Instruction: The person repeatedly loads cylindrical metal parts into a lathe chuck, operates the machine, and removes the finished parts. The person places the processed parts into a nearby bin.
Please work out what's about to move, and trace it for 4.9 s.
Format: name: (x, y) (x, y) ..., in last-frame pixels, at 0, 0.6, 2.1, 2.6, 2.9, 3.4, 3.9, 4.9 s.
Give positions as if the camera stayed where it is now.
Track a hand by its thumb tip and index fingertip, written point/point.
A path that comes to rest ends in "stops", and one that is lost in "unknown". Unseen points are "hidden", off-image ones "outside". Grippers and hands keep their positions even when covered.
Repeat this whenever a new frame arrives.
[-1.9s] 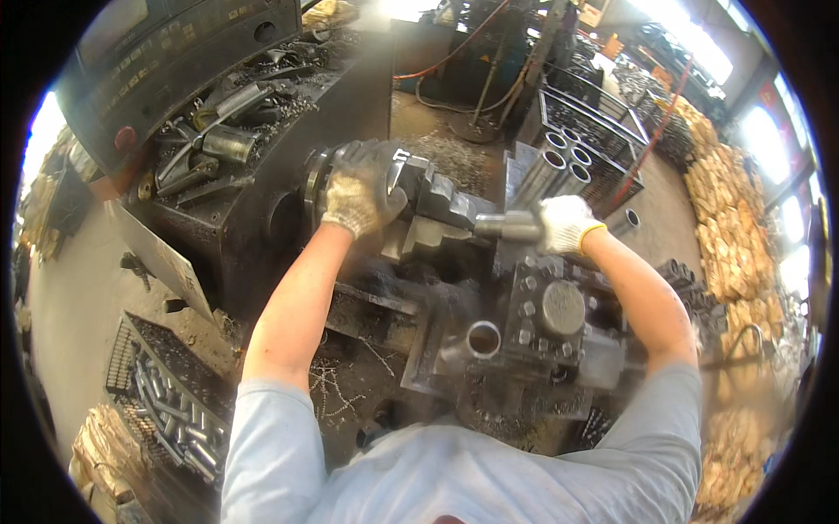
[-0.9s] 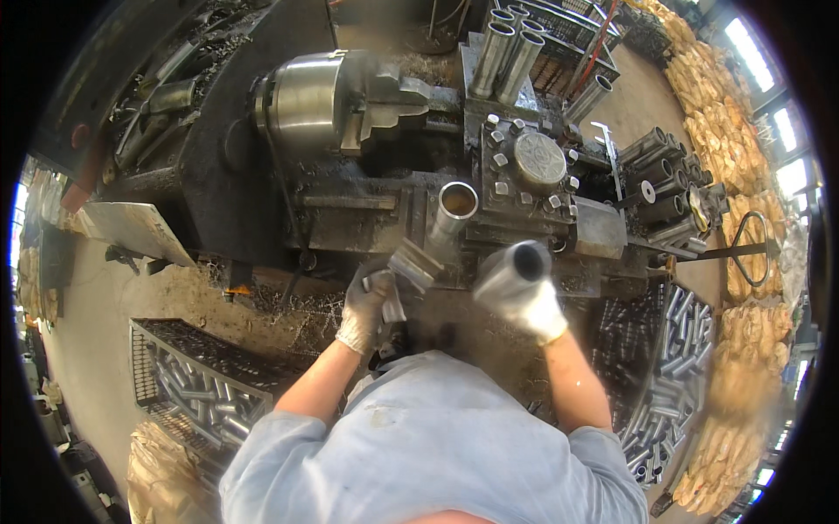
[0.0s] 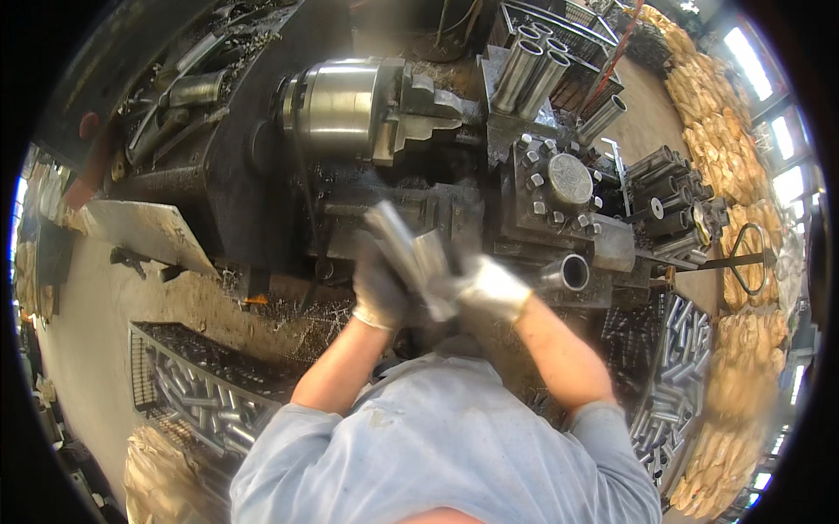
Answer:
flared steel tube: (558, 274) (558, 274) (558, 274) (544, 281) (378, 427) outside outside outside
flared steel tube: (406, 255) (501, 111) (459, 120) (459, 120) hidden hidden hidden hidden
split metal clamping sleeve: (434, 262) (503, 113) hidden hidden hidden hidden hidden hidden
left hand: (352, 233)/(411, 225) (395, 238)/(390, 233) (156, 84)/(136, 58) (397, 407)/(388, 403) (385, 478)/(377, 473) outside outside outside
right hand: (428, 282)/(435, 262) (530, 125)/(522, 107) (617, 282)/(619, 262) (524, 290)/(533, 280) (386, 420)/(378, 405) outside outside outside

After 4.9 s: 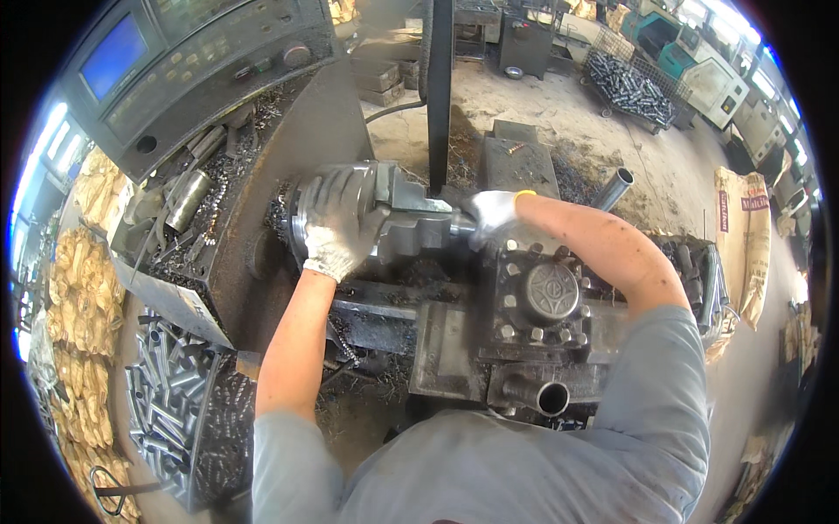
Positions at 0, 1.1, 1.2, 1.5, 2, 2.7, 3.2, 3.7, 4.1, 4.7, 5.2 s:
flared steel tube: (535, 394) (535, 394) (535, 394) (535, 394) (535, 394) (535, 394) (377, 375) (431, 338) (488, 222) (462, 218) (442, 222)
flared steel tube: (456, 225) (470, 395) (471, 394) (460, 382) (435, 354) hidden hidden hidden hidden hidden hidden
split metal clamping sleeve: hidden (470, 405) (469, 402) (461, 390) (437, 364) (411, 393) (455, 356) (453, 358) (487, 220) hidden hidden
left hand: (379, 220)/(361, 172) (533, 249)/(527, 238) (532, 217)/(518, 207) (445, 344)/(460, 319) (418, 337)/(426, 333) (394, 352)/(431, 372) (383, 337)/(401, 345) (440, 307)/(459, 309) (418, 323)/(414, 300) (249, 382)/(259, 390) (235, 375)/(215, 364)
right hand: (476, 246)/(478, 229) (444, 430)/(454, 403) (439, 428)/(448, 404) (444, 414)/(446, 398) (426, 392)/(426, 383) (557, 417)/(582, 390) (456, 370)/(471, 350) (435, 398)/(451, 325) (517, 228)/(507, 204) (478, 240)/(477, 221) (544, 289)/(538, 260)

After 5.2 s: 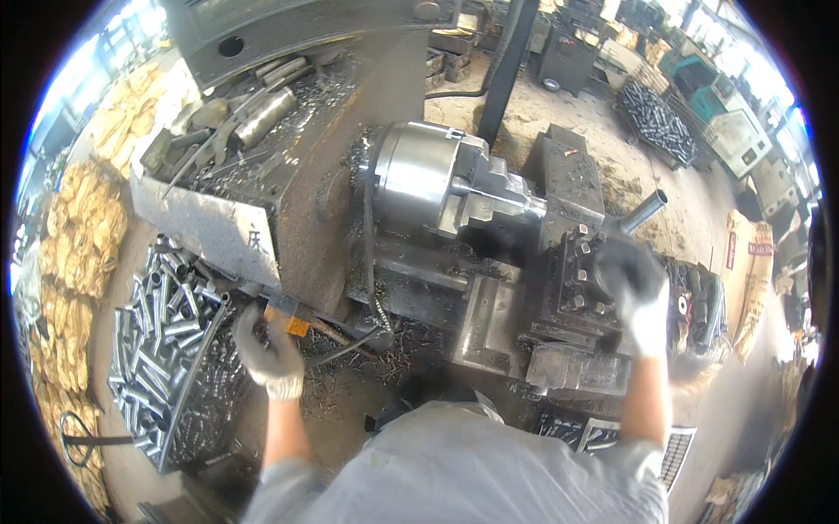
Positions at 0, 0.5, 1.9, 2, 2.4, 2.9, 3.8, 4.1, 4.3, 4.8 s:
flared steel tube: hidden hidden hidden hidden hidden (150, 434) outside outside outside outside
flared steel tube: hidden hidden hidden hidden (163, 349) (145, 414) outside hidden hidden hidden
left hand: (270, 323)/(248, 306) (383, 43)/(357, 7) outside outside (261, 510)/(264, 509) (169, 425)/(158, 424) outside outside outside unknown
right hand: (613, 268)/(611, 243) (534, 377)/(533, 358) (297, 486)/(295, 480) (269, 476)/(266, 470) (161, 360)/(167, 344) (159, 400)/(152, 387) outside unknown

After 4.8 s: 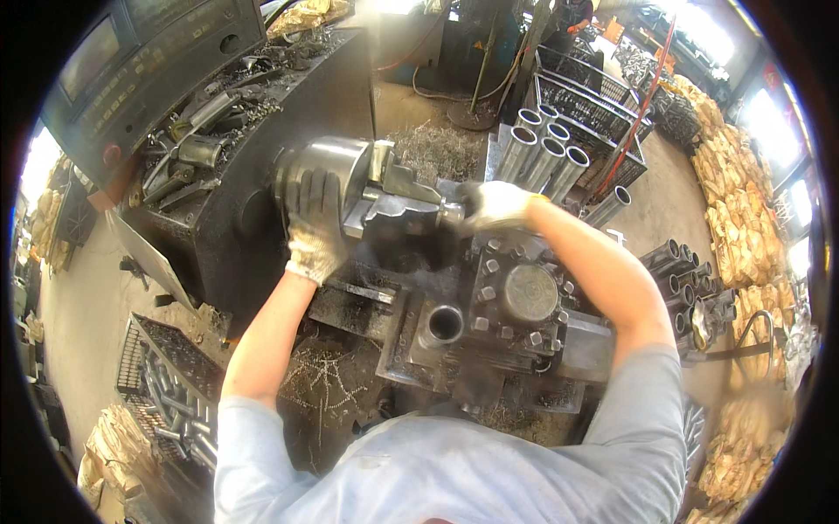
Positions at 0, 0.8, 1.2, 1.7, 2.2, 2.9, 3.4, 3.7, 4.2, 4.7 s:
flared steel tube: (446, 212) (595, 185) (353, 395) (411, 415) (498, 391) stops
flared steel tube: (440, 327) (440, 327) (440, 327) (440, 327) (425, 307) (381, 346) (476, 210) (436, 216) (444, 212) (444, 211)
split metal clamping sleeve: hidden (592, 206) (398, 383) (393, 367) (410, 365) (396, 343) (481, 212) (432, 216) hidden hidden
left hand: (358, 229)/(332, 173) (350, 175)/(349, 131) (396, 405)/(401, 349) (365, 349)/(396, 358) (448, 317)/(434, 271) (346, 315)/(405, 318) (312, 340)/(317, 335) (223, 356)/(237, 358) (219, 344)/(229, 352) (195, 343)/(197, 340)
right hand: (466, 235)/(462, 192) (575, 221)/(599, 198) (399, 412)/(419, 355) (409, 430)/(416, 400) (458, 421)/(470, 403) (363, 371)/(392, 339) (506, 223)/(501, 201) (455, 244)/(460, 210) (465, 233)/(465, 194) (590, 268)/(593, 243)

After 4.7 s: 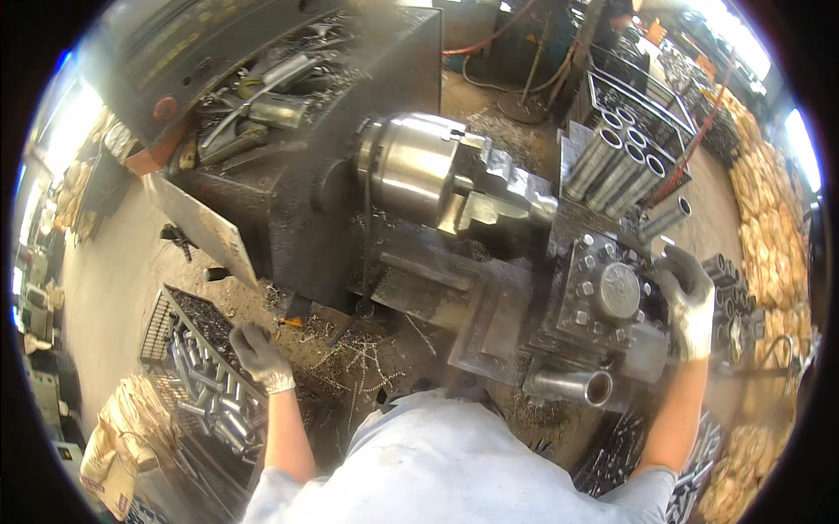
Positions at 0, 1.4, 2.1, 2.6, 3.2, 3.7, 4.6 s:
flared steel tube: (572, 386) hidden (570, 422) (511, 420) outside outside outside
flared steel tube: (531, 203) (574, 207) (536, 215) (536, 215) hidden hidden hidden
left hand: (243, 322)/(245, 319) (272, 321)/(279, 329) (233, 80)/(207, 49) (346, 470)/(343, 470) outside outside unknown
right hand: (663, 273)/(666, 250) (600, 233)/(599, 206) (546, 444)/(563, 418) (509, 443)/(511, 418) outside outside outside

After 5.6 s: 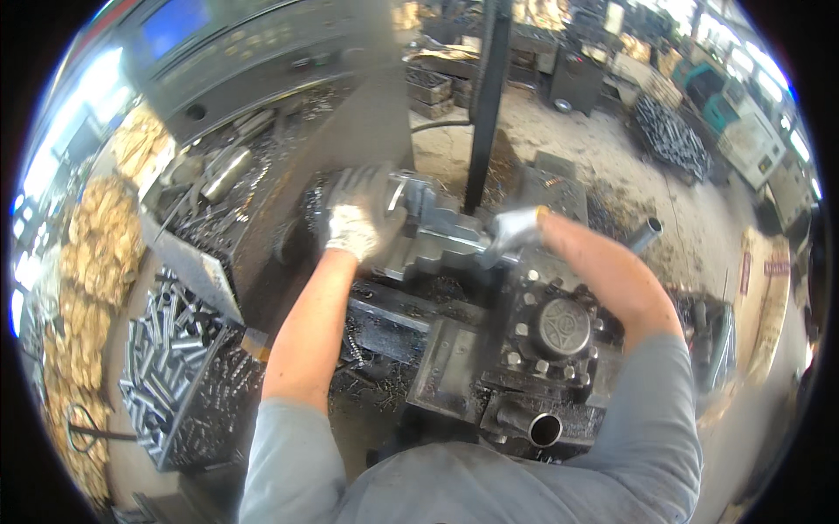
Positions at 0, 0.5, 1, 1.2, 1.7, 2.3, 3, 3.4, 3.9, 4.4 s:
flared steel tube: (477, 244) (573, 235) (432, 396) (465, 411) (629, 496) hidden hidden hidden hidden hidden
flared steel tube: (530, 423) (530, 423) (530, 423) (530, 423) (530, 423) (385, 380) (529, 225) (486, 242) (489, 244) (464, 254)
split metal clamping sleeve: hidden (593, 233) (436, 398) (418, 391) (414, 395) (457, 381) (527, 224) hidden hidden hidden
left hand: (394, 207)/(385, 165) (416, 220)/(398, 173) (434, 365)/(444, 363) (418, 361)/(434, 364) (406, 359)/(430, 377) (393, 345)/(407, 354) (348, 354)/(359, 346) (265, 372)/(279, 373) (257, 357)/(269, 362) (309, 142)/(285, 94)
right hand: (492, 268)/(506, 260) (603, 264)/(619, 239) (424, 428)/(436, 412) (450, 452)/(465, 444) (612, 485)/(629, 485) (444, 392)/(461, 366) (555, 242)/(551, 213) (502, 268)/(507, 248) (504, 248)/(506, 211) (450, 429)/(449, 411)

